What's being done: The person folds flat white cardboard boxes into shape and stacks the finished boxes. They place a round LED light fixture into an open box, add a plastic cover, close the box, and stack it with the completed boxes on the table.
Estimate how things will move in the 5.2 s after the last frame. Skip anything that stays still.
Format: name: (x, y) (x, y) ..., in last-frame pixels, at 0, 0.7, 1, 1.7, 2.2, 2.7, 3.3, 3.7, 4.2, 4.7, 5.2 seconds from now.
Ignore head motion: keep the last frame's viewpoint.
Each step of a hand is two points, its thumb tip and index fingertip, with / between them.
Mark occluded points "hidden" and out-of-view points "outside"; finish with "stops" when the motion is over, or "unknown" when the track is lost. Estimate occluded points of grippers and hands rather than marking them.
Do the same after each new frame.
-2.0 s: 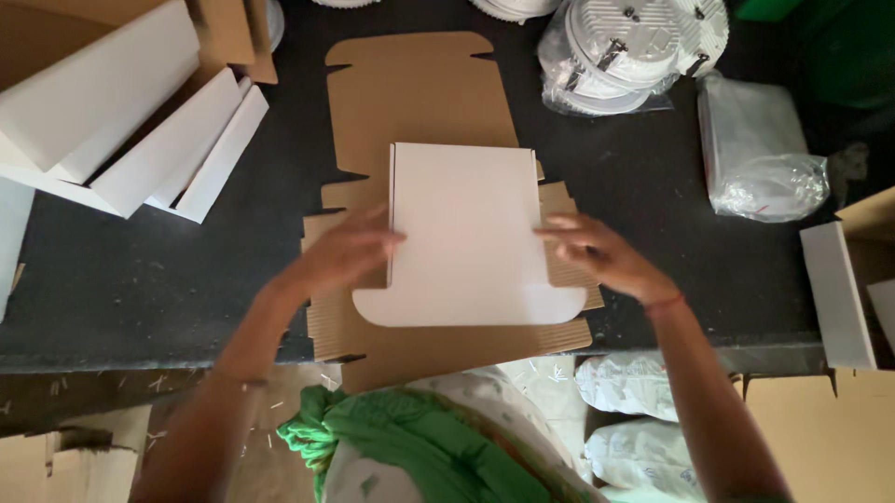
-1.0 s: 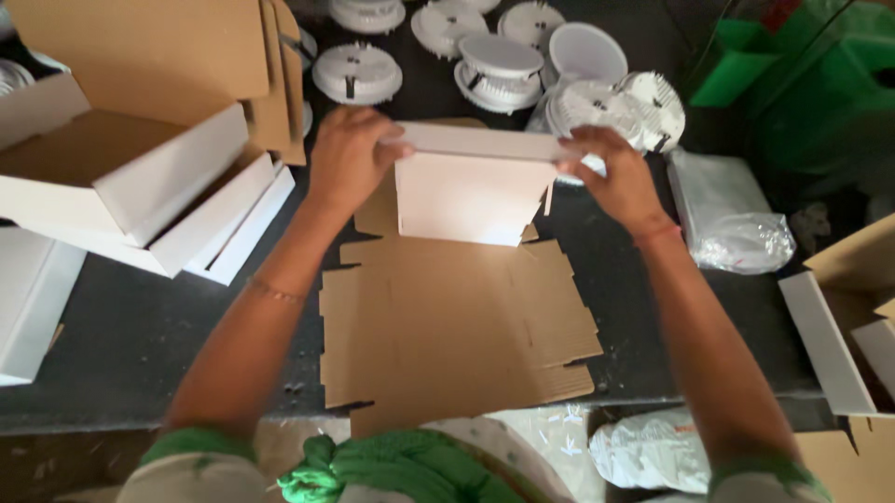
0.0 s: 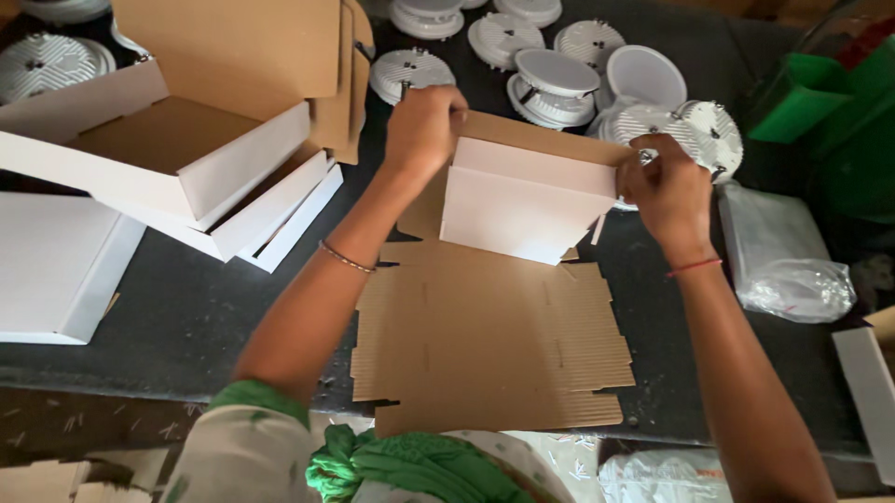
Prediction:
left hand: (459, 114)/(462, 113) (459, 126)/(457, 120) (458, 139)/(459, 118) (455, 157)/(456, 118) (434, 220)/(430, 215) (456, 142)/(454, 137) (454, 147)/(457, 137) (451, 153)/(453, 142) (455, 149)/(453, 141) (431, 171)/(456, 149) (436, 187)/(463, 149)
right hand: (631, 159)/(635, 150) (627, 180)/(631, 162) (631, 182)/(634, 165) (631, 185)/(632, 164) (602, 210)/(610, 185) (608, 205)/(617, 186) (605, 200)/(612, 186) (604, 202)/(609, 184) (608, 207)/(612, 188) stops

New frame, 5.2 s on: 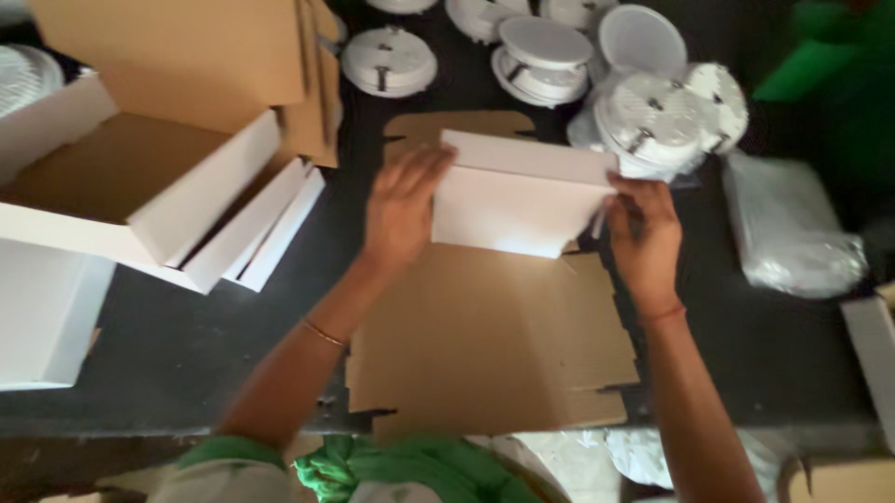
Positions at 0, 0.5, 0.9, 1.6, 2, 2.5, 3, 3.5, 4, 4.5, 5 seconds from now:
white cardboard box: (517, 193) (510, 186) (502, 182) (499, 205) (483, 303) (327, 363) (147, 265) (106, 246) (53, 280) stops
stack of flat brown box blanks: (484, 296) (484, 296) (484, 296) (484, 296) (484, 296) (484, 296) (484, 296) (484, 296) (484, 296) (466, 303) (532, 322)
left hand: (423, 191)/(449, 150) (425, 192)/(449, 158) (422, 198)/(448, 160) (419, 263)/(432, 242) (351, 386)/(353, 362) (96, 462)/(114, 462) (35, 428)/outside (65, 355)/outside (80, 390)/(32, 381) (370, 381)/(347, 332) (453, 448)/(436, 392)
right hand: (612, 203)/(612, 182) (592, 295)/(590, 295) (550, 285)/(559, 257) (620, 266)/(556, 274) (556, 312)/(532, 313) (350, 359)/(338, 370) (102, 344)/(125, 321) (88, 281)/(105, 256) (310, 358)/(314, 341) (567, 414)/(607, 412) (550, 423)/(553, 405)

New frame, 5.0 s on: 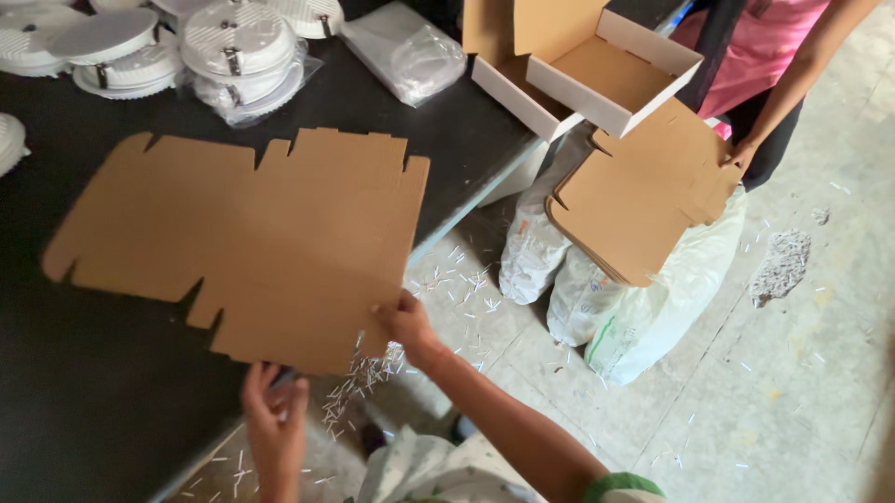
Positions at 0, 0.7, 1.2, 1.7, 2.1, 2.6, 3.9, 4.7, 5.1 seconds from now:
stack of flat brown box blanks: (259, 245) (466, 317) (625, 339) (644, 188) (630, 192) (630, 192) hidden hidden hidden
white cardboard box: (613, 67) (613, 67) (613, 67) (613, 67) (613, 67) (603, 62) (215, 247) (223, 227) (233, 226)
round LED light in plastic bag: (238, 38) (238, 38) (238, 38) (238, 38) (238, 38) (238, 38) (245, 39) (270, 147) (255, 241)
left hand: (301, 387)/(259, 365) (338, 312)/(302, 284) (505, 304)/(504, 294) (592, 282)/(581, 266) (612, 277)/(612, 275) (413, 379)/(412, 371) (210, 329)/(176, 309) (204, 296)/(145, 291) (137, 315)/(111, 317)
right hand: (375, 306)/(375, 294) (609, 426)/(603, 409) (748, 456)/(736, 452) (843, 321)/(845, 306) (666, 323)/(655, 312) (583, 113)/(595, 88) (260, 90)/(240, 49) (317, 138)/(280, 119) (295, 271)/(258, 259)

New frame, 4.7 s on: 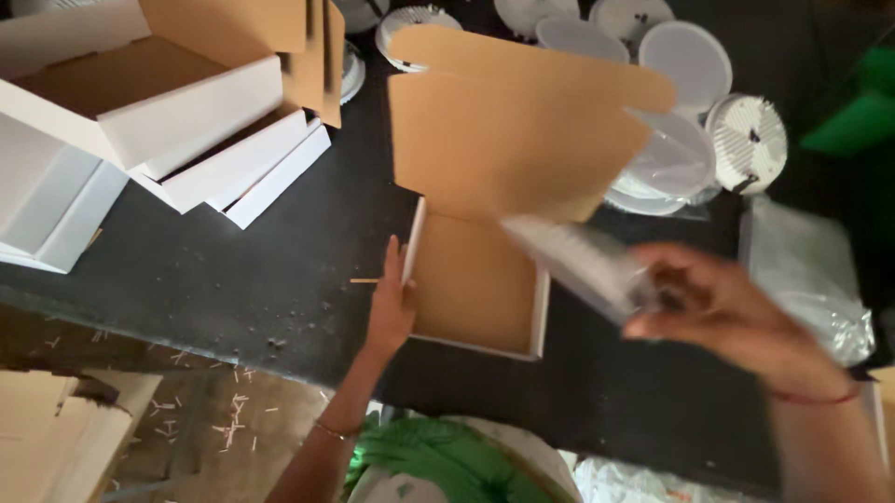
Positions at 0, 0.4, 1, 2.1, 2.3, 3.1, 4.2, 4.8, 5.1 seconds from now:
white cardboard box: (478, 265) (484, 274) (487, 273) (484, 293) (508, 249) (519, 201) (518, 207) (491, 303) (331, 324)
round LED light in plastic bag: (585, 268) (483, 289) (481, 294) hidden hidden hidden hidden hidden hidden
left hand: (411, 280)/(389, 239) (368, 252)/(356, 229) (452, 142)/(437, 115) (410, 347)/(421, 281) (424, 237)/(410, 163) (447, 112)/(447, 106) (446, 169)/(439, 164) (374, 345)/(376, 341) (317, 417)/(310, 389)
right hand: (637, 334)/(624, 271) (480, 355)/(470, 318) (612, 203)/(635, 188) (530, 386)/(552, 323) (610, 281)/(630, 239) (636, 190)/(637, 178) (589, 245)/(613, 239) (551, 351)/(547, 304) (408, 329)/(393, 311)

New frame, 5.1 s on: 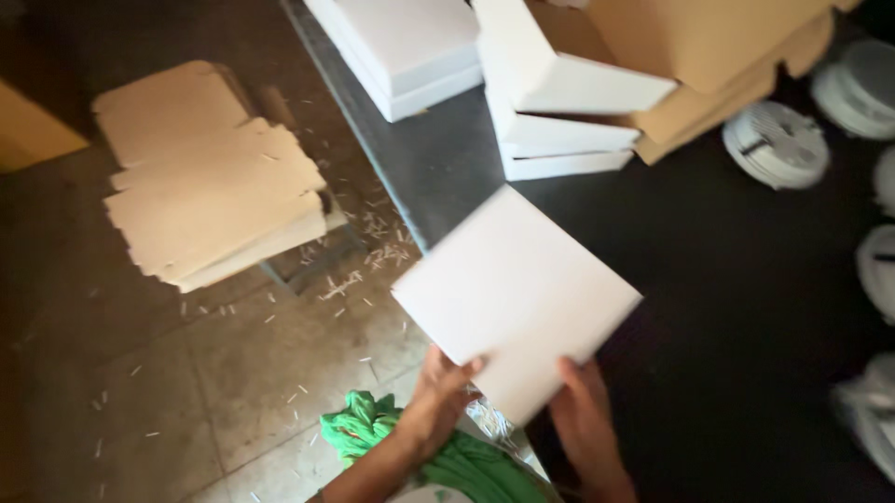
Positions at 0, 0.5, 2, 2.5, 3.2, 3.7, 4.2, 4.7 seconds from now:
white cardboard box: (515, 300) (360, 15) (472, 79) stops
white cardboard box: (573, 56) (573, 56) (573, 56) (623, 170) outside (667, 431) (613, 331) (635, 348)
left hand: (461, 357)/(457, 329) (336, 57)/(323, 54) (428, 102)/(416, 87) unknown
right hand: (569, 361)/(560, 333) (499, 310)/(487, 300) (617, 307)/(621, 303) outside outside outside/(772, 502) outside outside

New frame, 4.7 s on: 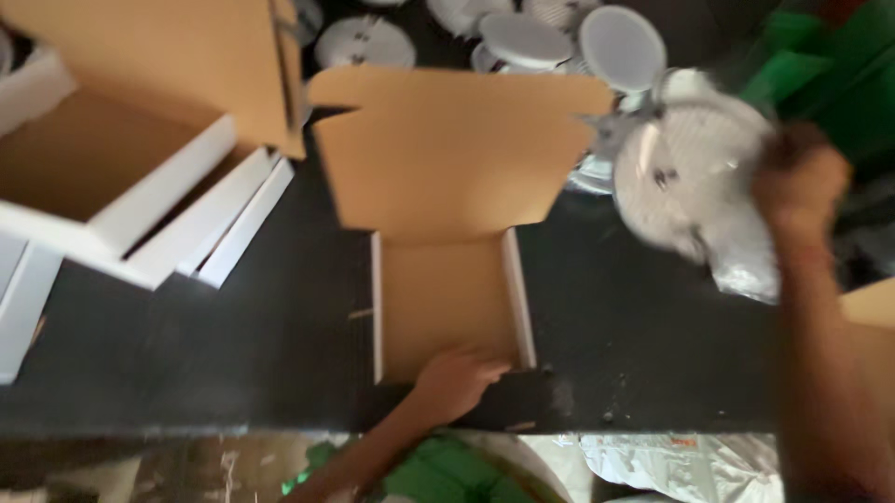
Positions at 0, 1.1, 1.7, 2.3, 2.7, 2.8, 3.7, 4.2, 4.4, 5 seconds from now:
white cardboard box: (447, 286) (513, 291) (539, 319) (526, 313) (544, 201) (545, 197) (551, 192) stops
round LED light in plastic bag: (692, 175) (522, 314) hidden hidden hidden hidden hidden hidden hidden hidden
left hand: (493, 386)/(503, 371) (465, 152)/(443, 139) (449, 311)/(466, 296) (461, 376)/(460, 319) (488, 170)/(472, 133) (487, 161)/(478, 143) (490, 117)/(491, 108) (489, 119)/(488, 111) (491, 117)/(491, 108) (483, 120)/(484, 116)
right hand: (766, 157)/(766, 152) (635, 178)/(662, 177) (640, 337)/(618, 308) (595, 395)/(597, 337) (657, 196)/(676, 161) (661, 194)/(667, 169) (671, 171)/(670, 159) (668, 179)/(677, 151) (667, 178)/(677, 148) (664, 189)/(676, 159)

